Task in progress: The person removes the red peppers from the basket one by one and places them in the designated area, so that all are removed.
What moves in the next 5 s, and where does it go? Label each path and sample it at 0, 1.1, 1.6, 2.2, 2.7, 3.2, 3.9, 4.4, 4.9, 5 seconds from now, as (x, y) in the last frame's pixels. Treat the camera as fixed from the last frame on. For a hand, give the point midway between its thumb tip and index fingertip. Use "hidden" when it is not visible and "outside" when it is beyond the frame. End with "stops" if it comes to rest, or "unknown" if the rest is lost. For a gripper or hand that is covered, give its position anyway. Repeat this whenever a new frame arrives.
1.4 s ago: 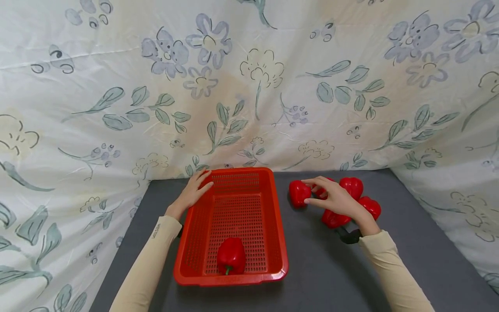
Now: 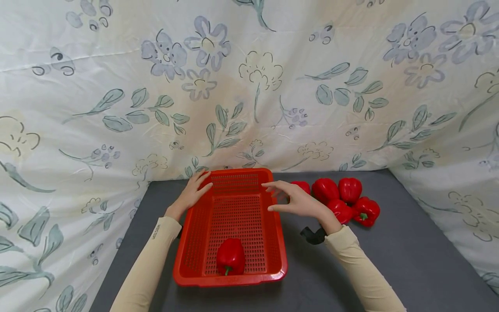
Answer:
red bell pepper: (232, 256) (232, 256) (232, 256) (232, 256) (232, 256) (230, 256) (228, 244) (232, 235) (240, 226) (241, 225)
right hand: (269, 199) (238, 225) (229, 235) (224, 250) (225, 254) (227, 257) (227, 241) (233, 233) (243, 224) (245, 222)

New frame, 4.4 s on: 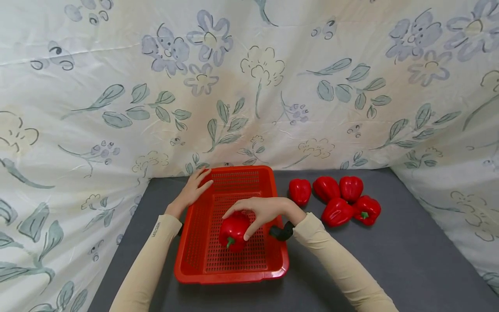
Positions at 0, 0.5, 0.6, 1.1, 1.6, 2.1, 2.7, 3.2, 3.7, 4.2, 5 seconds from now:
red bell pepper: (235, 231) (243, 223) (245, 222) (254, 215) (265, 209) (274, 204) (291, 202) (301, 204) (305, 209) (307, 213) (307, 216)
right hand: (236, 229) (246, 220) (248, 219) (258, 212) (271, 206) (282, 202) (299, 199) (309, 202) (311, 209) (312, 213) (308, 216)

